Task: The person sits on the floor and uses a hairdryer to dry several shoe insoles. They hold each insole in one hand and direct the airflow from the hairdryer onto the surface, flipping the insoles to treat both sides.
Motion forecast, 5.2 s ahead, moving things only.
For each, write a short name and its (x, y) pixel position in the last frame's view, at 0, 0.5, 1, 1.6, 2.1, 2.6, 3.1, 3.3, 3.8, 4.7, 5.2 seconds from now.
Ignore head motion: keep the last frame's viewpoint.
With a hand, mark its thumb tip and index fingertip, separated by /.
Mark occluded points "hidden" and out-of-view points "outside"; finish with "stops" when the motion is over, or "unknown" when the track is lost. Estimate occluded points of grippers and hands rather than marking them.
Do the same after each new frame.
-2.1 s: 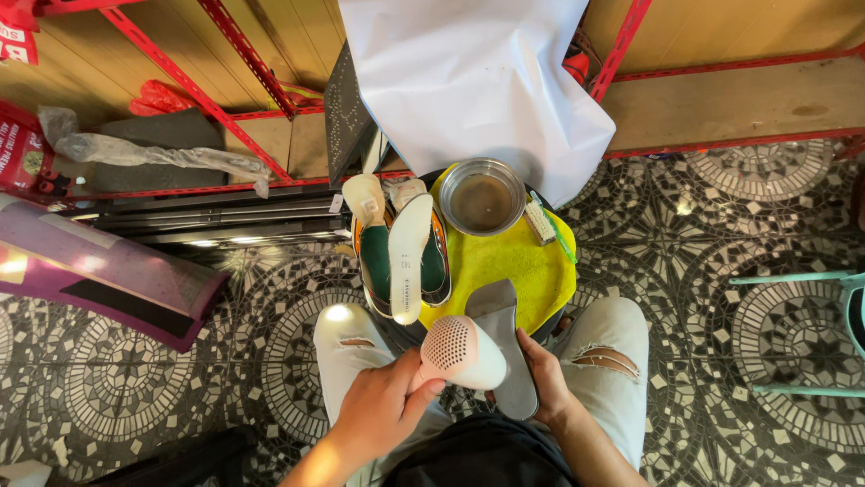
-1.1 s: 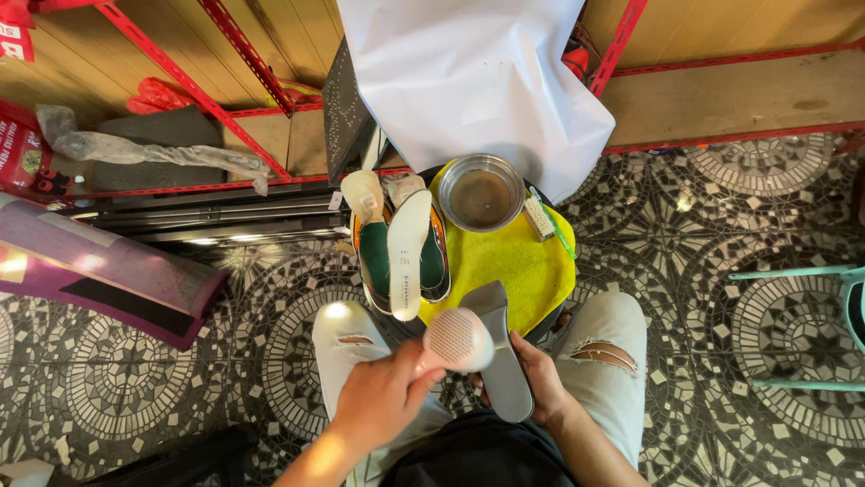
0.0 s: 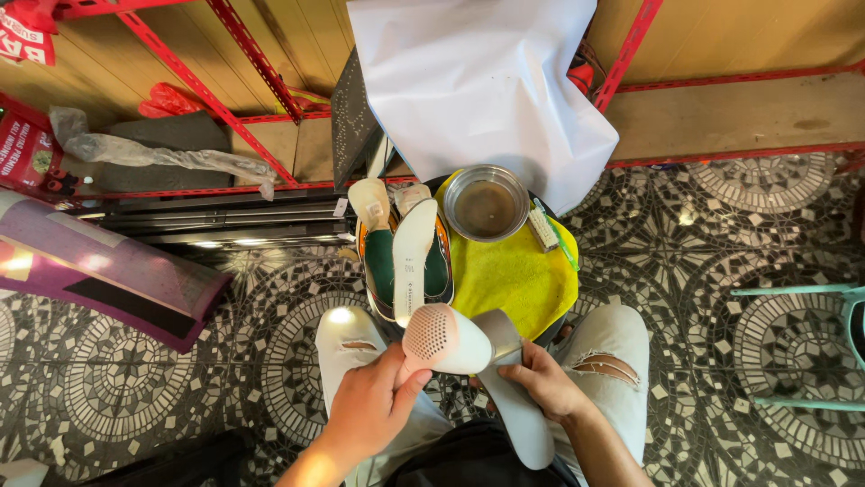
pink and white hairdryer: (443, 341) (435, 322) (437, 322) (440, 321) (461, 338) (458, 331) (459, 326) (459, 321) (465, 341) (475, 353) (471, 343)
white insole with grey underside: (512, 388) (523, 383) (524, 389) (527, 387) (515, 383) (514, 386) (511, 351) (501, 368) (517, 403) (526, 411) (523, 407)
left hand: (422, 373)/(409, 359) (415, 356)/(403, 339) (416, 354)/(409, 336) (420, 354)/(412, 336) (439, 367)/(425, 350) (436, 360)/(421, 347) (443, 359)/(433, 344) (442, 353)/(429, 343) (441, 368)/(424, 357) (455, 380)/(443, 357) (449, 371)/(440, 342)
right hand: (497, 370)/(489, 352) (515, 368)/(487, 350) (502, 352)/(492, 353) (506, 338)/(499, 353) (511, 335)/(491, 339) (535, 333)/(483, 357) (545, 314)/(504, 305) (531, 323)/(480, 327) (519, 344)/(470, 384) (515, 349)/(478, 390) (514, 351)/(477, 392)

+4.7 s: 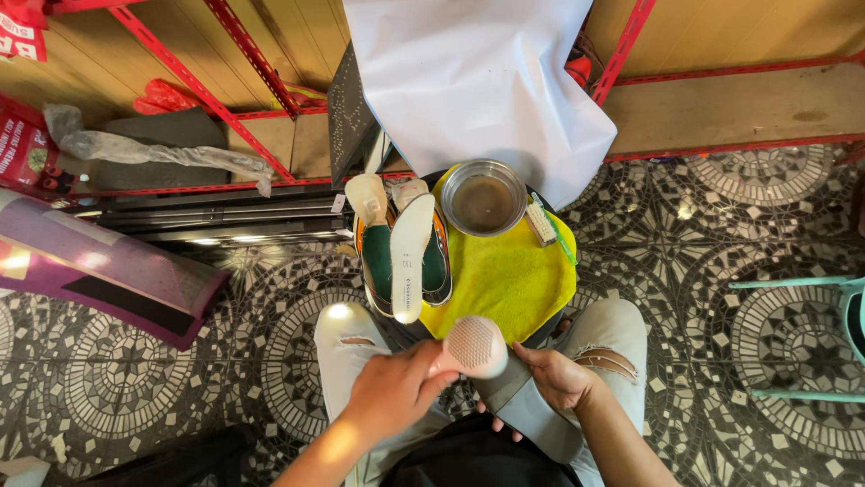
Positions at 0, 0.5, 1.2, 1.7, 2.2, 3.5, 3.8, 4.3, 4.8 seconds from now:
pink and white hairdryer: (472, 348) (468, 338) (461, 332) (468, 328) (470, 328) (456, 313) (475, 358) (469, 355) (475, 363)
left hand: (452, 375)/(440, 352) (446, 365)/(437, 337) (442, 359)/(431, 334) (448, 356)/(440, 334) (450, 356)/(438, 338) (440, 341)/(434, 324) (453, 379)/(448, 358) (449, 378)/(438, 361) (453, 385)/(441, 365)
right hand: (512, 343)/(475, 384) (511, 345)/(474, 386) (513, 343)/(477, 380) (510, 343)/(475, 380) (508, 347)/(475, 377) (507, 347)/(476, 374) (510, 344)/(477, 378) (512, 340)/(479, 369) (515, 335)/(483, 356)

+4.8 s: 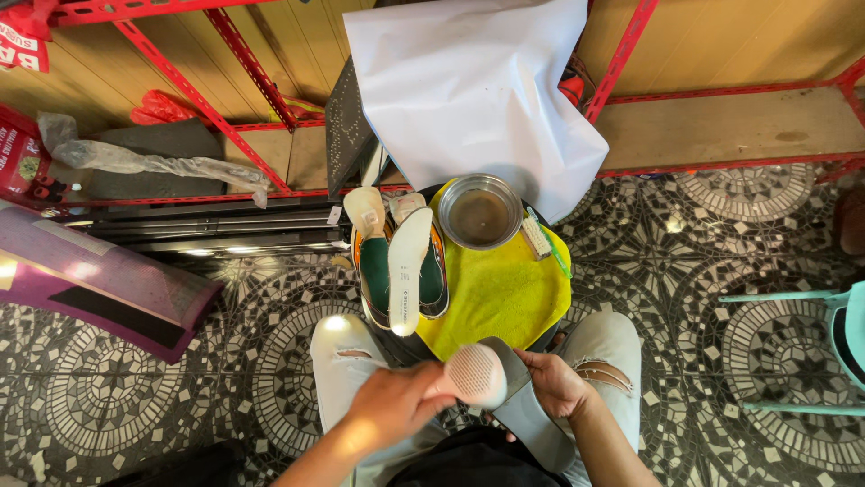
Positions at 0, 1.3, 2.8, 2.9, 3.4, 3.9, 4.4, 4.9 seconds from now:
pink and white hairdryer: (473, 376) (458, 347) (447, 331) (430, 314) (427, 319) (438, 333) (458, 344) (456, 345)
white insole with grey underside: (522, 407) (516, 407) (515, 409) (514, 409) (529, 389) (535, 386) (530, 405) (533, 407)
left hand: (451, 399)/(439, 378) (441, 374)/(430, 360) (431, 360)/(422, 342) (415, 345)/(403, 334) (407, 351)/(406, 331) (420, 365)/(417, 347) (442, 373)/(438, 360) (440, 376)/(437, 359)
right hand: (512, 349)/(481, 370) (510, 352)/(476, 379) (510, 360)/(474, 392) (509, 360)/(473, 394) (518, 349)/(484, 365) (521, 340)/(527, 343) (527, 357)/(503, 354) (539, 357)/(505, 373)

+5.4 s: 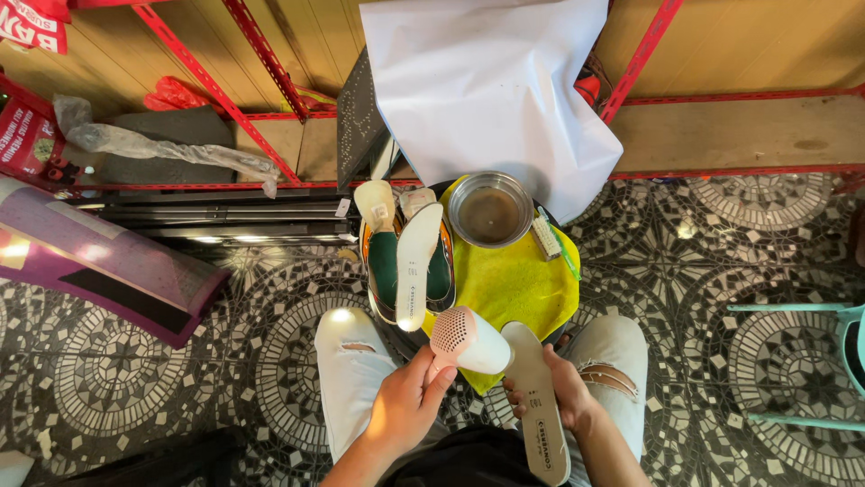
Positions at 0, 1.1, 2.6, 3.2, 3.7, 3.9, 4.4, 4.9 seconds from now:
pink and white hairdryer: (466, 342) (469, 320) (474, 322) (456, 302) (458, 307) (474, 326) (470, 324) (468, 322)
white insole with grey underside: (535, 402) (519, 392) stops
left hand: (449, 370)/(443, 360) (452, 345)/(447, 325) (456, 345)/(450, 324) (443, 330)/(435, 313) (443, 334)/(435, 315) (457, 351)/(452, 330) (454, 350)/(447, 327) (448, 347)/(443, 330)
right hand: (547, 341)/(503, 364) (521, 332)/(482, 354) (515, 338)/(479, 362) (513, 335)/(478, 357) (514, 335)/(478, 356) (512, 333)/(478, 359) stops

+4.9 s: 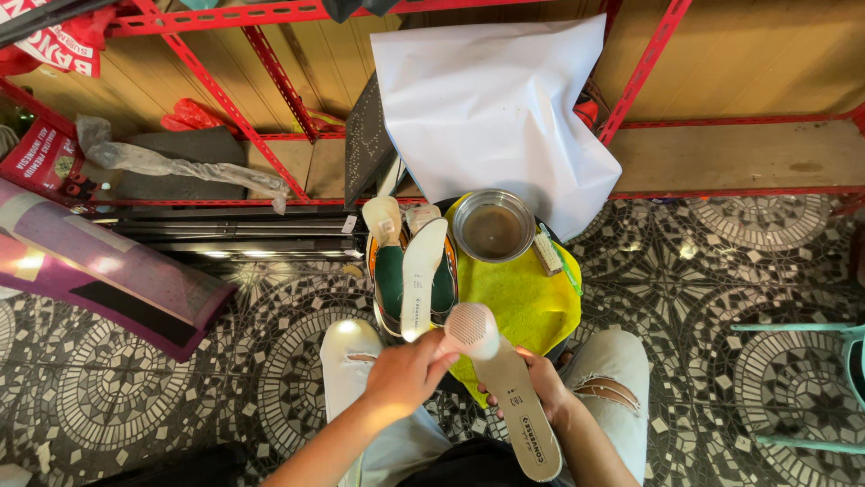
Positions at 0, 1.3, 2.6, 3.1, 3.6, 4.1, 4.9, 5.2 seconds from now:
pink and white hairdryer: (470, 331) (506, 397) (521, 417) (503, 381) (486, 345) (484, 338) (491, 336) (473, 313)
white insole with grey underside: (518, 402) (521, 393) (514, 381) (526, 397) (522, 400) (519, 404) stops
left hand: (451, 356)/(447, 339) (483, 423)/(480, 395) (497, 441)/(496, 413) (481, 406)/(472, 379) (468, 368)/(461, 349) (467, 361)/(460, 341) (473, 359)/(465, 343) (459, 339)/(450, 324)
right hand: (511, 351)/(478, 373) (518, 342)/(497, 362) (518, 341)/(486, 352) (523, 339)/(497, 354) (515, 342)/(481, 365) stops

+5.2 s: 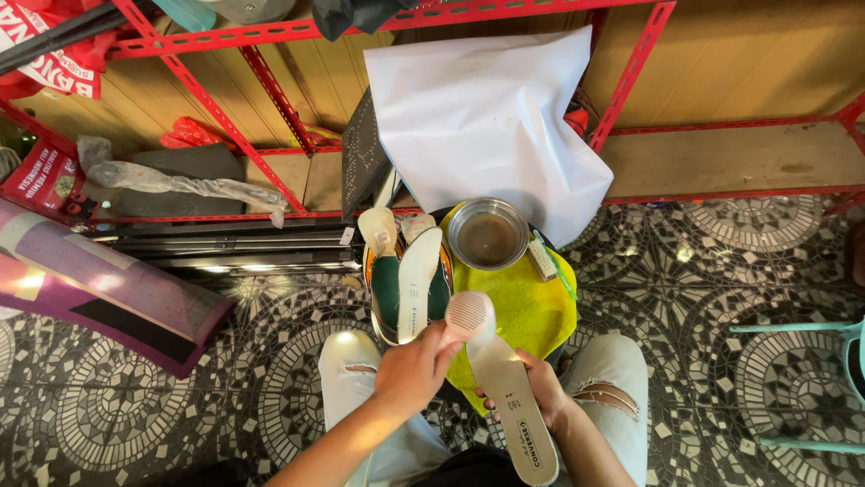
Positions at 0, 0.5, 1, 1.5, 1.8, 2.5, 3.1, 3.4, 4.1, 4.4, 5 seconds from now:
pink and white hairdryer: (469, 319) (468, 319) (470, 330) (472, 342) (480, 364) (461, 325) (453, 320) (482, 356) (459, 327) stops
white insole with grey underside: (512, 407) (511, 408) (514, 405) (516, 407) (521, 403) (507, 383) (508, 384) (516, 396) (510, 392) stops
left hand: (455, 346)/(446, 331) (455, 346)/(444, 331) (454, 354)/(447, 336) (454, 365)/(446, 347) (464, 385)/(452, 366) (448, 351)/(442, 334) (439, 345)/(431, 328) (462, 375)/(454, 356) (443, 349)/(436, 332) stops

